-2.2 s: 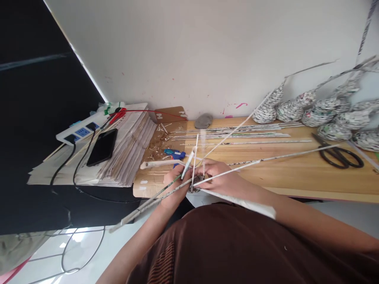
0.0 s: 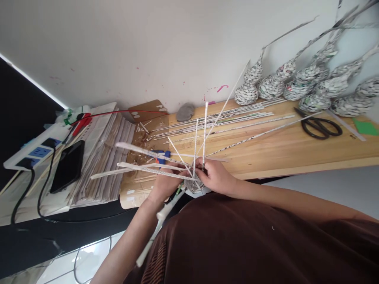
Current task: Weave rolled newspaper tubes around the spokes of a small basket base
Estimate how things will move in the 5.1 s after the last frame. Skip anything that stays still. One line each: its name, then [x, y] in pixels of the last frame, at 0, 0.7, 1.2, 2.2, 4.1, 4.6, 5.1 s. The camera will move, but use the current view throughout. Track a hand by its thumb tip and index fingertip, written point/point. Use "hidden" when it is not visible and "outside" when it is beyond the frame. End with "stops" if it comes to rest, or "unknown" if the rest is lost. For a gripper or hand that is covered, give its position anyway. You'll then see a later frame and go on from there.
small woven newspaper basket with long spokes: [195, 183] [197, 184] [191, 187] [193, 186] [197, 197] [196, 198] [187, 182]
left hand: [192, 171]/[191, 170] [191, 173]/[191, 173] [187, 177]/[185, 172] [187, 177]/[186, 177] [190, 181]/[189, 180] [188, 180]/[188, 185] [183, 172]/[182, 173]
right hand: [196, 170]/[192, 170] [199, 167]/[199, 166] [189, 171]/[188, 170] [210, 176]/[200, 176] [192, 180]/[188, 183] [191, 188]/[185, 190] [190, 183]/[184, 175]

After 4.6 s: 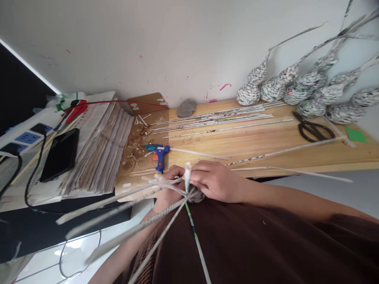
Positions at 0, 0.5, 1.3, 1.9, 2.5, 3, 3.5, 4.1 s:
small woven newspaper basket with long spokes: [195, 193] [187, 178] [189, 179] [185, 160] [189, 162] [185, 162] [188, 150] [186, 144]
left hand: [188, 176]/[188, 180] [183, 167]/[181, 168] [183, 166]/[184, 166] [182, 156]/[181, 157] [181, 160]/[184, 160] [177, 155]/[180, 157] unknown
right hand: [191, 183]/[185, 185] [190, 178]/[184, 170] [188, 173]/[182, 171] [187, 163]/[186, 161] [188, 165]/[186, 163] [187, 165]/[182, 156] [199, 157]/[194, 159] [215, 154]/[211, 160]

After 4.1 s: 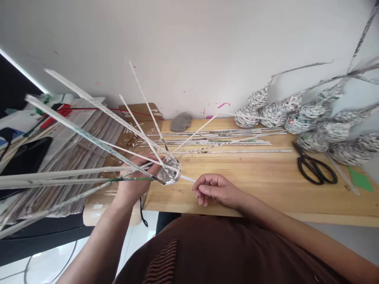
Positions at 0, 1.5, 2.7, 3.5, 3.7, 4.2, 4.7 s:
small woven newspaper basket with long spokes: [169, 170] [117, 192] [171, 202] [177, 203] [181, 203] stops
left hand: [164, 162]/[164, 160] [105, 181]/[104, 179] [166, 190]/[168, 187] [173, 188]/[173, 189] [177, 189]/[178, 187] [180, 189]/[180, 188] [180, 189]/[181, 189]
right hand: [200, 188]/[195, 192] [138, 194]/[127, 185] [173, 183]/[175, 184] [182, 183]/[186, 192] [185, 184]/[191, 193] [182, 187]/[185, 184] [190, 171]/[190, 168]

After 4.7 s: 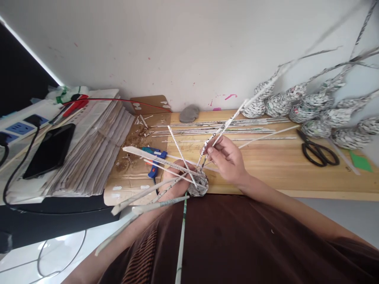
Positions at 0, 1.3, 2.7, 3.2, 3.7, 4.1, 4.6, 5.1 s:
left hand: [193, 171]/[194, 172] [193, 173]/[194, 170] [192, 172]/[195, 171] [190, 171]/[191, 169] [188, 170]/[190, 167] [187, 180]/[188, 172] [188, 177]/[187, 174] [182, 176]/[187, 173]
right hand: [207, 149]/[206, 148] [205, 172]/[202, 175] [204, 170]/[196, 169] [203, 168]/[196, 166] [203, 168]/[195, 166] [203, 170]/[194, 168] [198, 173]/[192, 171] [197, 172]/[188, 169]

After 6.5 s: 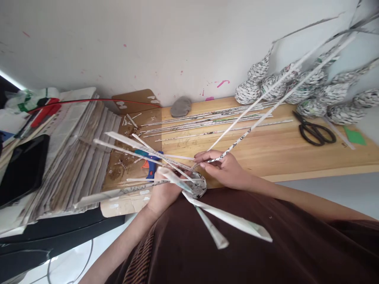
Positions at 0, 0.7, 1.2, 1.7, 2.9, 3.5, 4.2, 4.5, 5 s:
left hand: [189, 172]/[188, 172] [188, 173]/[187, 172] [188, 175]/[187, 174] [186, 176]/[186, 176] [187, 178]/[193, 180] [185, 177]/[189, 180] [191, 176]/[192, 174] [191, 175]/[190, 175] [187, 176]/[188, 174]
right hand: [202, 166]/[195, 163] [206, 162]/[206, 160] [191, 178]/[189, 170] [190, 176]/[191, 173] [198, 178]/[196, 176] [199, 175]/[194, 173] [203, 172]/[197, 174] [203, 171]/[198, 172] [196, 172]/[192, 172]

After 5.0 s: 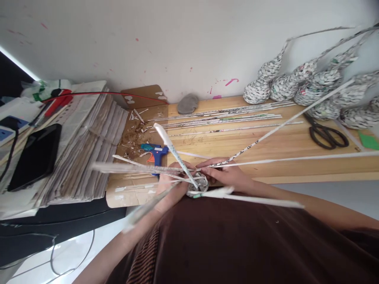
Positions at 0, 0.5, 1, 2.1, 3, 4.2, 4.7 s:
small woven newspaper basket with long spokes: [197, 184] [195, 185] [194, 186] [185, 173] [188, 177] [187, 191] [191, 188]
left hand: [193, 172]/[193, 170] [183, 183]/[191, 175] [189, 179]/[190, 175] [179, 161]/[176, 162] [185, 166]/[182, 167] unknown
right hand: [202, 168]/[197, 168] [202, 170]/[198, 171] [200, 173]/[195, 172] [199, 178]/[190, 165] [199, 172]/[192, 170] [182, 197]/[183, 196] [195, 160]/[200, 161]

